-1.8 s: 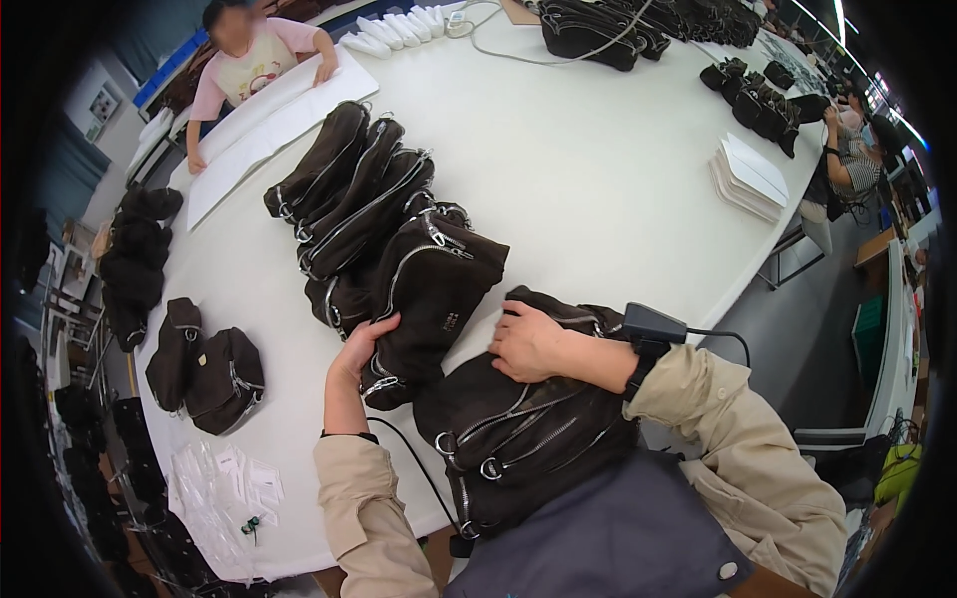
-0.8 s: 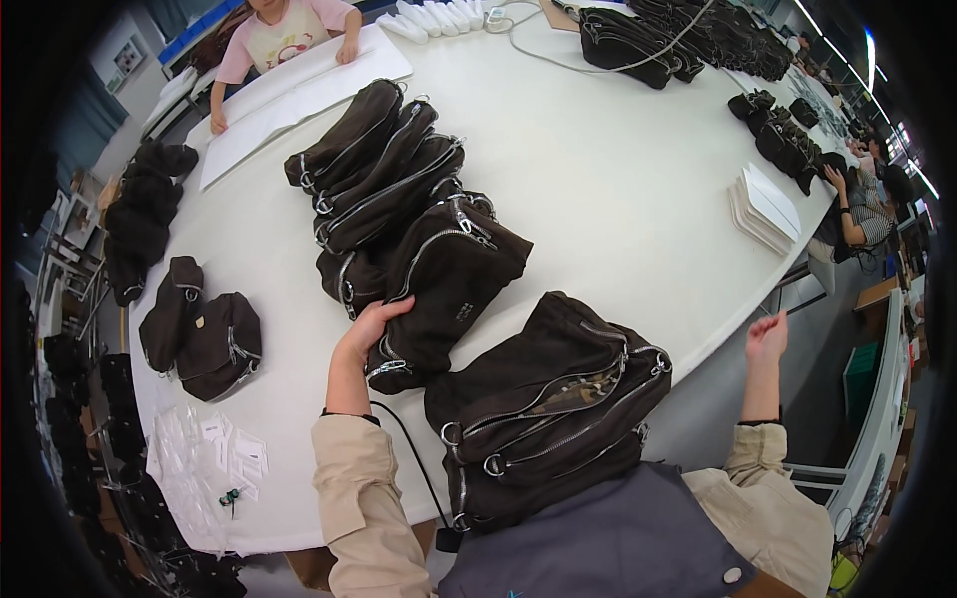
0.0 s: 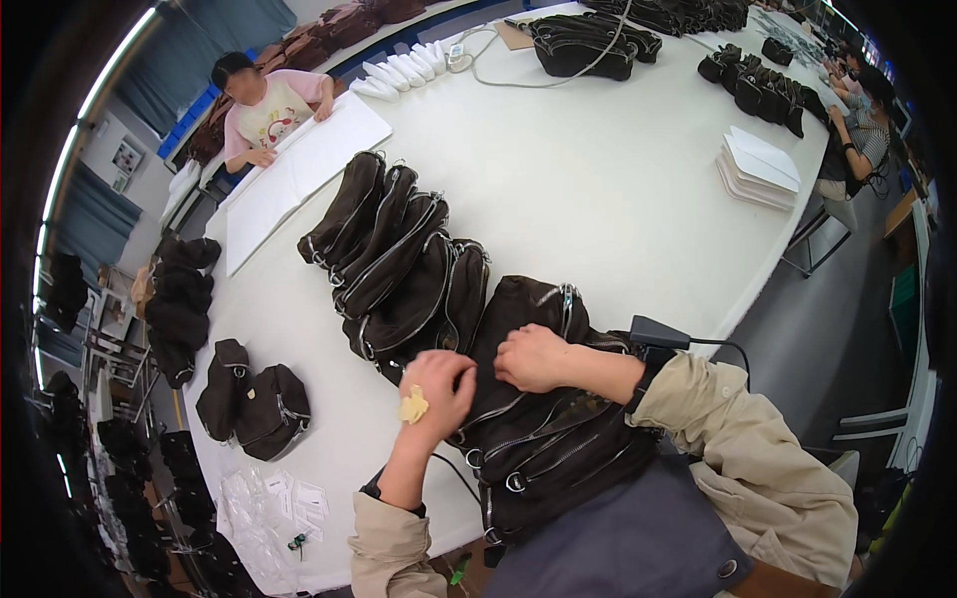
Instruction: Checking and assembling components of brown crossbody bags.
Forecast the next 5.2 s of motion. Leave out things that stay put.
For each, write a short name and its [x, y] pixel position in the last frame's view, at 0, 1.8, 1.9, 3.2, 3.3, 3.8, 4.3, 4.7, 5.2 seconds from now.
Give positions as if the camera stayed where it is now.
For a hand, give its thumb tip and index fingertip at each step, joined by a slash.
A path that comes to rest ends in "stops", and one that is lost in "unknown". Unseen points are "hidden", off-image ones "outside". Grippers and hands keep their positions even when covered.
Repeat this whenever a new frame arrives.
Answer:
brown crossbody bag: [523, 329] [540, 314] stops
brown crossbody bag: [456, 296] [448, 305] [456, 300] [438, 327] stops
left hand: [476, 386]/[471, 354] [415, 356]/[405, 344] [429, 362]/[418, 349] [407, 354]/[405, 339] stops
right hand: [508, 380]/[509, 373] [450, 323]/[455, 320] [436, 340]/[439, 335] [477, 335]/[478, 335] [478, 331]/[479, 331] [473, 335]/[473, 335] [469, 344]/[471, 337] stops

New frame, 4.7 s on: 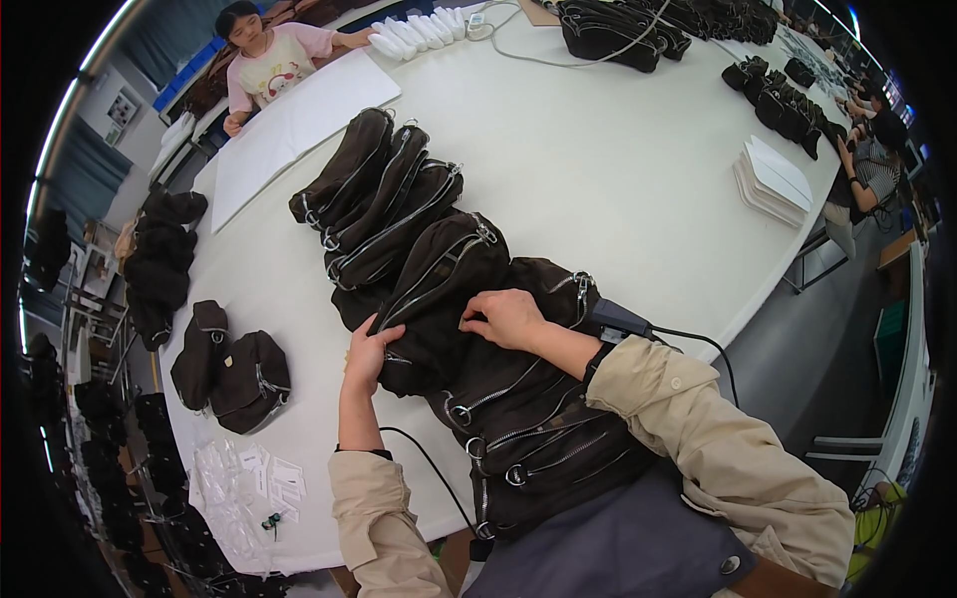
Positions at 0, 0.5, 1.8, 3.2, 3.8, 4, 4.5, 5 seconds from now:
brown crossbody bag: [438, 302] [438, 302] [440, 303] [436, 304] [472, 284] [476, 272] [473, 304] [465, 303]
left hand: [401, 327]/[400, 315] [403, 327]/[402, 316] [403, 327]/[402, 314] [404, 328]/[402, 314] [456, 348]/[426, 318] [454, 341]/[431, 323] [460, 372]/[433, 343] [288, 519]/[282, 511]
right hand: [466, 327]/[471, 318] [465, 327]/[471, 318] [462, 328]/[472, 319] [481, 289]/[489, 280] [428, 397]/[420, 391] [427, 373]/[416, 368] [490, 348]/[487, 344] [538, 337]/[541, 343]

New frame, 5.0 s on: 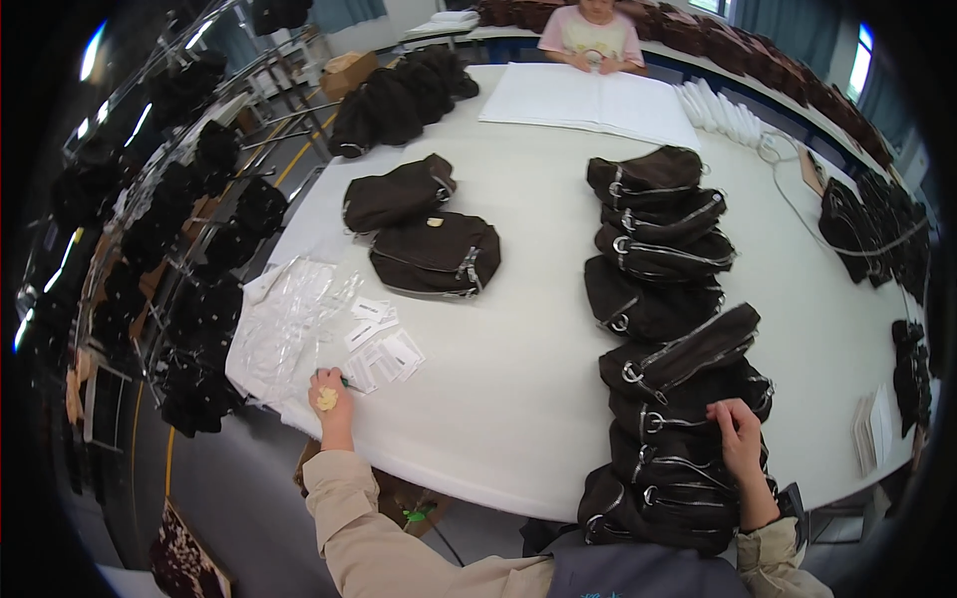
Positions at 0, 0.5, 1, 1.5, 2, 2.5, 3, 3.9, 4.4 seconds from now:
brown crossbody bag: [691, 351] [691, 351] [691, 351] [702, 343] [691, 443] [691, 447] [698, 446] [693, 452] [691, 449]
green-handled awl: [342, 380] [675, 464] [709, 447] [743, 439] [759, 499] [700, 506] [689, 501] hidden hidden
left hand: [334, 388]/[335, 377] [641, 471]/[658, 450] [650, 412]/[662, 395] [646, 372]/[653, 334] [616, 365]/[619, 340] [614, 410]/[617, 375] [627, 425]/[625, 389] [630, 439]/[623, 400] [629, 436]/[622, 401]
right hand: [720, 406]/[714, 413] [674, 473]/[674, 435] [754, 430]/[738, 439] [740, 433]/[732, 414] [761, 509]/[776, 483] [711, 514]/[712, 502] [707, 511]/[708, 498] [702, 512]/[697, 483] [720, 501]/[710, 472]

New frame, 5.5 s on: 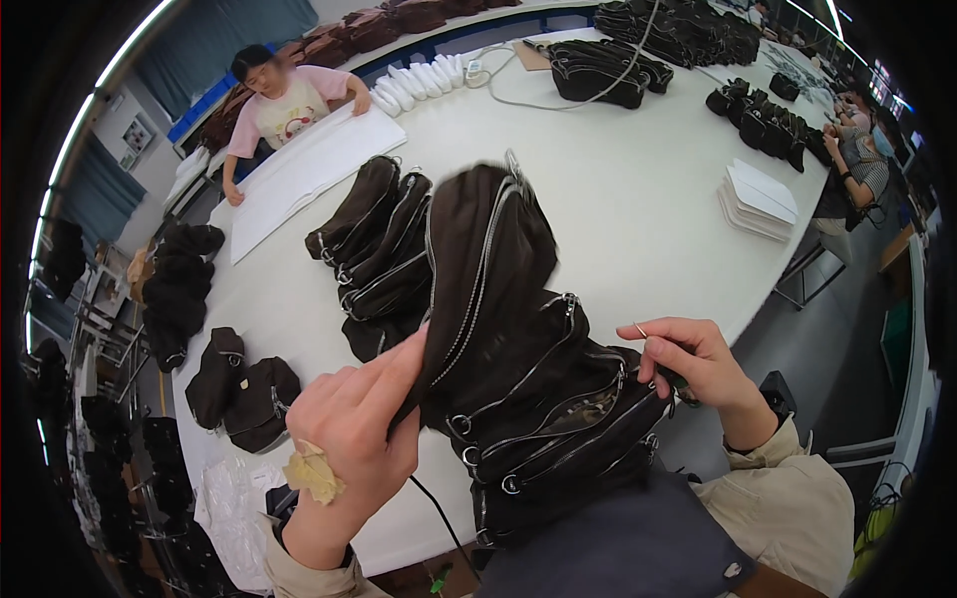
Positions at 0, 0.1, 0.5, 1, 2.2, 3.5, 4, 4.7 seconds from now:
brown crossbody bag: [481, 284] [473, 254] [486, 331] stops
pair of brown crossbody bags: [389, 299] [389, 299] [389, 299] [389, 299] [389, 299] [260, 358] [434, 445] [431, 446]
green-handled awl: [668, 371] [667, 373] [625, 389] hidden [299, 504] stops
left hand: [413, 391]/[434, 341] [432, 376]/[475, 323] [464, 409]/[471, 388] [393, 385]/[390, 342] [377, 401]/[360, 363] [252, 413]/[270, 390] [372, 460]/[403, 447] [367, 461]/[389, 453]
right hand: [648, 344]/[619, 338] [649, 342]/[622, 335] [613, 362]/[588, 358] [541, 405]/[518, 403] [503, 369]/[494, 343] [536, 400]/[543, 392] [492, 452]/[488, 434] [506, 358]/[504, 357]

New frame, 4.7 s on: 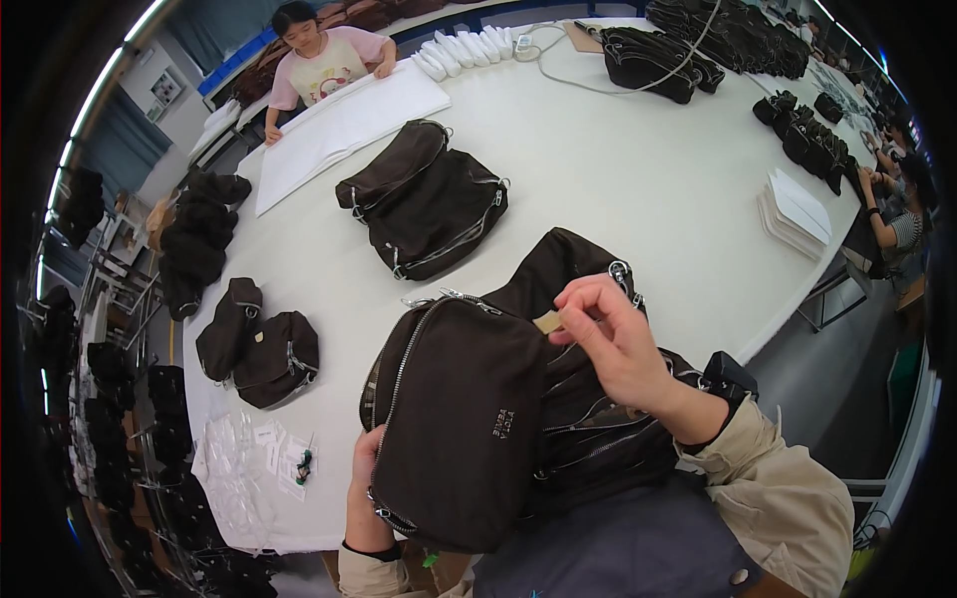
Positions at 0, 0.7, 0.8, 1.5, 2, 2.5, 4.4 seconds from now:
pair of brown crossbody bags: [456, 419] [485, 432] hidden hidden hidden hidden [520, 276]
left hand: [384, 428]/[408, 422] [430, 404]/[446, 392] unknown
right hand: [556, 334]/[552, 333] [472, 373]/[478, 369] [522, 384]/[529, 383] [525, 412]/[519, 390] [524, 416]/[523, 399] [567, 281]/[566, 287] [532, 320]/[514, 291]

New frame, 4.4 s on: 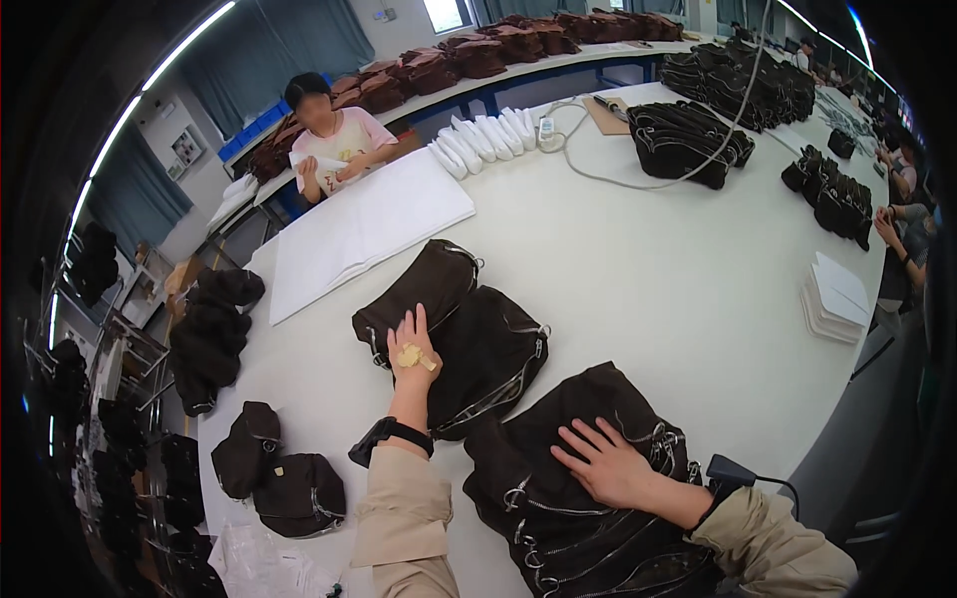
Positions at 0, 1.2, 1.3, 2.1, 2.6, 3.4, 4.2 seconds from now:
pair of brown crossbody bags: [449, 336] [404, 393] [403, 396] [356, 511] outside outside outside
left hand: [426, 340]/[418, 307] [447, 429]/[425, 398] [438, 430]/[418, 403] [361, 516]/[338, 496] outside outside/[466, 597] outside
right hand: [574, 474]/[555, 447] [598, 443]/[572, 427] [599, 441]/[574, 425] [593, 429]/[568, 416] [639, 506]/[630, 497] outside outside

